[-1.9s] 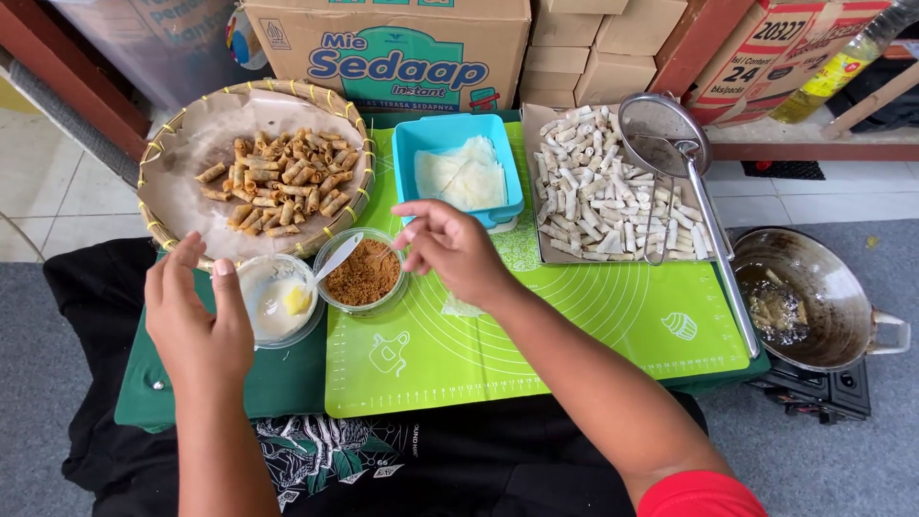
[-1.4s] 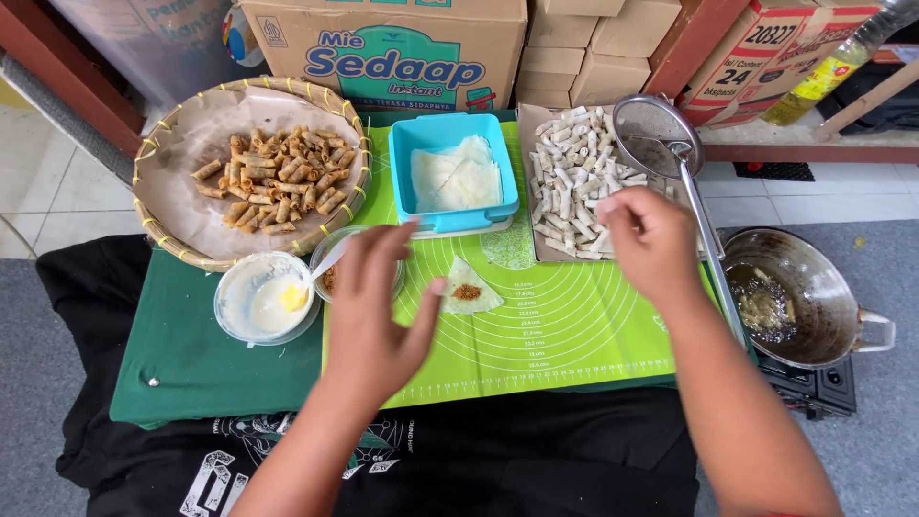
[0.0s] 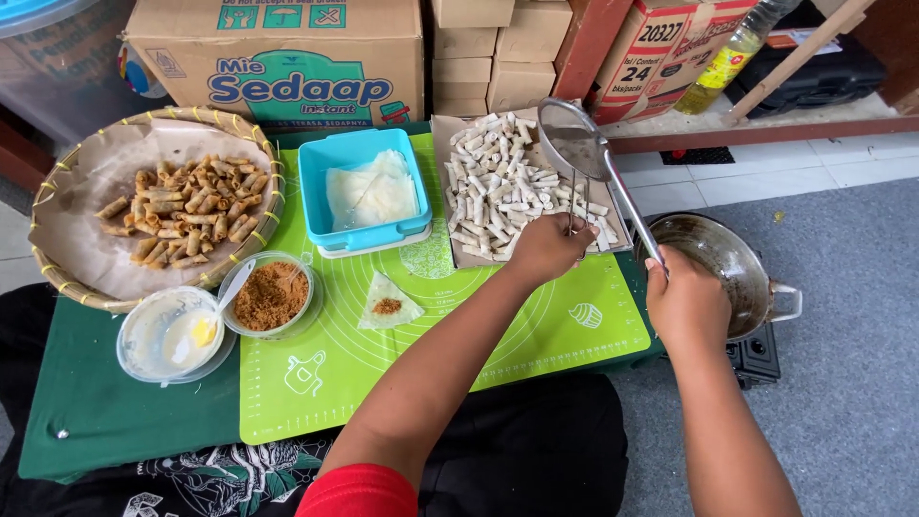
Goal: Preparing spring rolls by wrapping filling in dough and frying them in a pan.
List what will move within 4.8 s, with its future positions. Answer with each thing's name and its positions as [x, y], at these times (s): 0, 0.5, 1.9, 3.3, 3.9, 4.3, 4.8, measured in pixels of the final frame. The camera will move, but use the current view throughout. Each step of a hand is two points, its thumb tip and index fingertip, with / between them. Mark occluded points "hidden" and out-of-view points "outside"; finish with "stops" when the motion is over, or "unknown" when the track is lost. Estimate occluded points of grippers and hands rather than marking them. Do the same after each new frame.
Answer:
round metal mesh strainer: [572, 148] [665, 186] [670, 249] [666, 242] stops
long-handled metal spatula: [627, 205] [757, 222] [759, 291] [742, 289] [719, 311] [743, 295] [729, 307]
left hand: [589, 234]/[587, 238] [642, 275]/[637, 284] [647, 322]/[655, 326] [641, 316]/[643, 321] stops
right hand: [653, 266]/[660, 255] [778, 291]/[783, 279] [801, 355]/[789, 355] [788, 333]/[773, 349] [769, 351]/[749, 341] [792, 336]/[782, 346] [774, 350]/[761, 339]

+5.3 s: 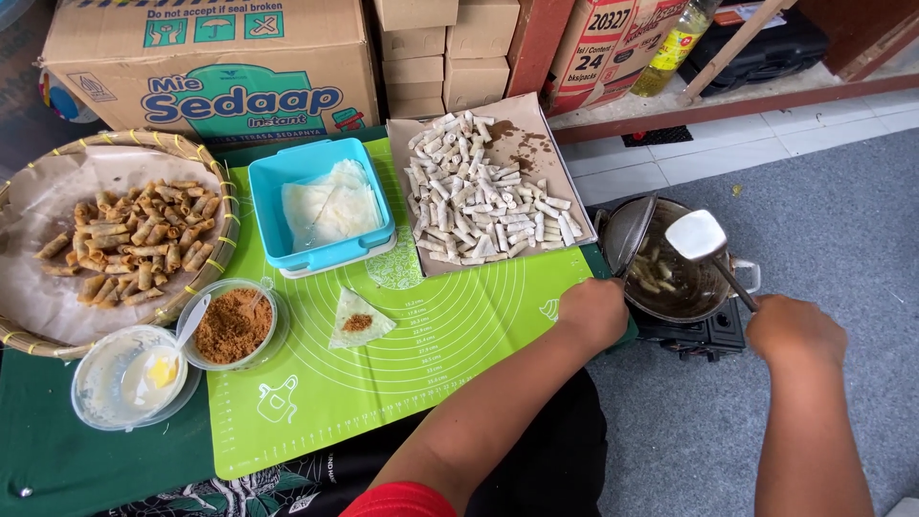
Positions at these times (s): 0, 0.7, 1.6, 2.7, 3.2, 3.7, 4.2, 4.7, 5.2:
long-handled metal spatula: [727, 273] [693, 291] [685, 297] [699, 280] [686, 294] [703, 274] [688, 289] [697, 286] [708, 289]
right hand: [779, 327]/[753, 318] [750, 330]/[728, 319] [737, 327]/[724, 320] [758, 320]/[730, 307] [734, 329]/[718, 340] [750, 308]/[739, 298] [730, 322]/[717, 316] [745, 317]/[738, 306] [760, 330]/[740, 328]

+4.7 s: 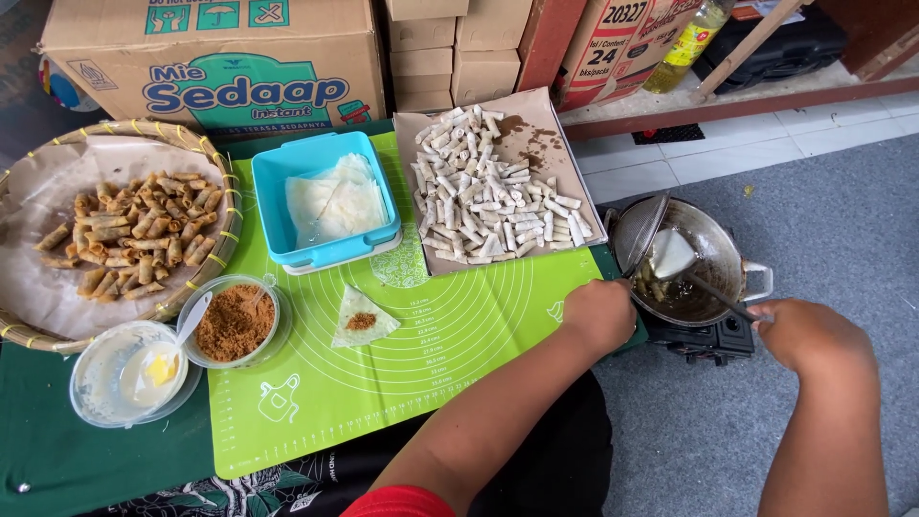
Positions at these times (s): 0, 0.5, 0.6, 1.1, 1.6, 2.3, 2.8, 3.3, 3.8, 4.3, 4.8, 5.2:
round metal mesh strainer: [639, 236] [639, 235] [640, 235] [637, 236] [646, 232] [650, 225] [646, 219] [643, 224] [665, 239] [679, 234] stops
long-handled metal spatula: [709, 290] [721, 294] [699, 301] [694, 299] [732, 272] [736, 268] [729, 268] [748, 264] [740, 263] [743, 271] [754, 271] [752, 273]
left hand: [619, 308]/[618, 309] [619, 308]/[617, 310] [617, 309]/[618, 309] [623, 305]/[619, 307] [620, 297]/[630, 284] [628, 285]/[629, 277] [623, 282]/[627, 273] [622, 279]/[625, 280] [620, 269]/[631, 264] stops
right hand: [759, 324]/[752, 311] [774, 337]/[753, 335] [757, 341]/[730, 333] [744, 328]/[733, 323] [777, 321]/[771, 306] [790, 320]/[776, 305] [786, 316]/[766, 304] [797, 316]/[791, 302] [778, 328]/[767, 340] [768, 335]/[754, 345] [779, 338]/[767, 346] [779, 339]/[766, 347]

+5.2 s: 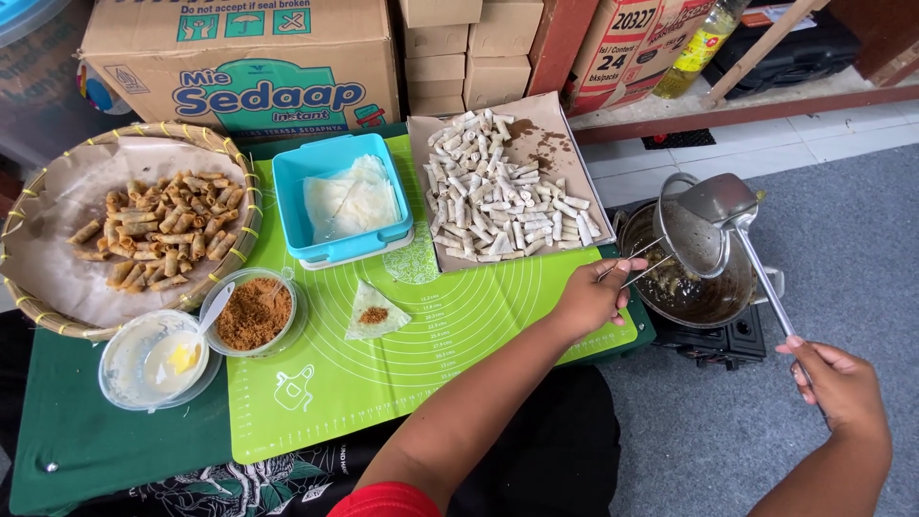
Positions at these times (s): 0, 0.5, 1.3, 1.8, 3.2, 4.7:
round metal mesh strainer: [689, 234] [666, 182] [528, 142] [525, 136] stops
long-handled metal spatula: [761, 273] [754, 242] [586, 193] [573, 198] [572, 215] [572, 215]
left hand: [627, 263]/[645, 263] [608, 244]/[625, 234] [541, 206]/[545, 204] [552, 243]/[537, 218] [378, 299]/[369, 278] [359, 324]/[352, 300]
right hand: [790, 339]/[776, 348] [784, 299]/[763, 298] [611, 254]/[613, 226] [592, 264]/[598, 239] [457, 285]/[446, 276] [395, 304]/[392, 298]

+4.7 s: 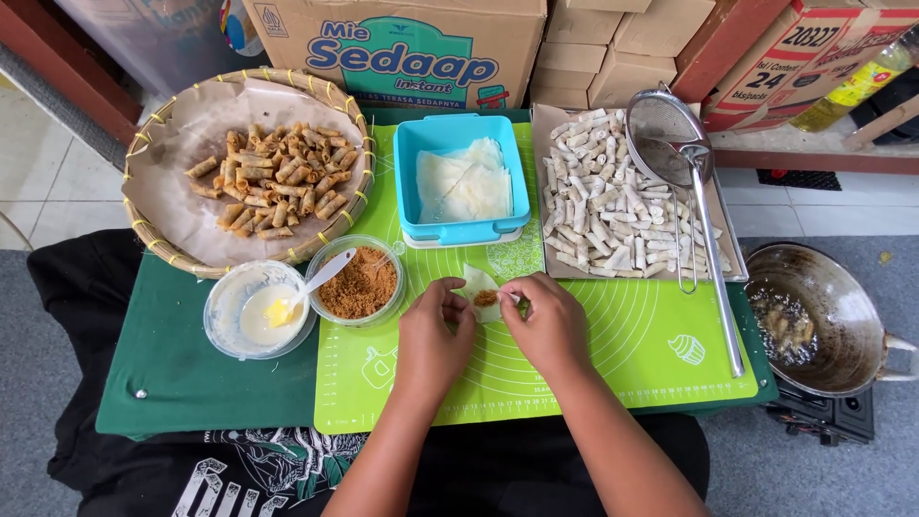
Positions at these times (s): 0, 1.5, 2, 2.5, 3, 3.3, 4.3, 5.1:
left hand: [467, 313]/[462, 287] [480, 305]/[470, 272] [481, 308]/[473, 281] [478, 315]/[479, 315] [480, 314]/[477, 312] [476, 314]/[476, 312] [486, 312]/[480, 313] [489, 317]/[487, 313]
right hand: [505, 299]/[504, 292] [492, 307]/[487, 296] [503, 310]/[493, 306] [506, 317]/[499, 314] [509, 306]/[502, 313] stops

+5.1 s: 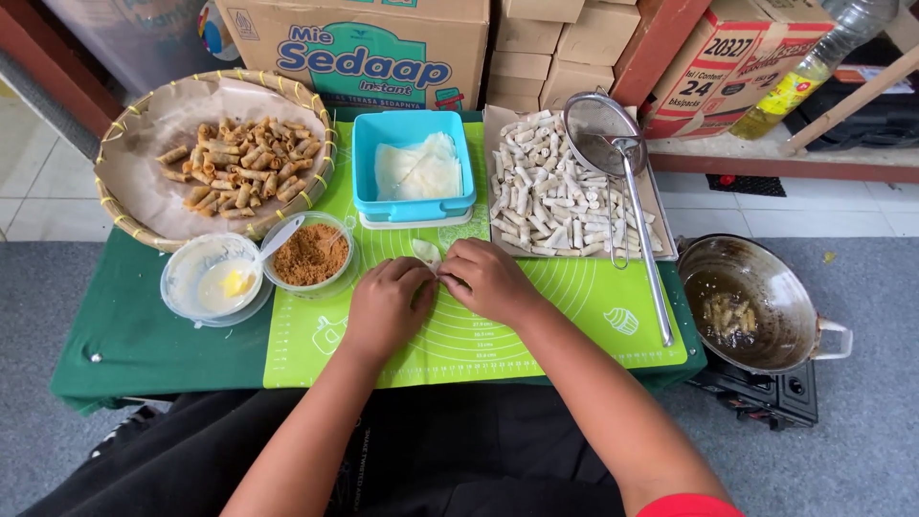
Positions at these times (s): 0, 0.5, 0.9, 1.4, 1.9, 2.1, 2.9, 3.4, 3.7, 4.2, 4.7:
right hand: [443, 274]/[443, 274] [444, 277]/[446, 276] [454, 280]/[457, 285] [448, 285]/[452, 284] [450, 279]/[453, 279] stops

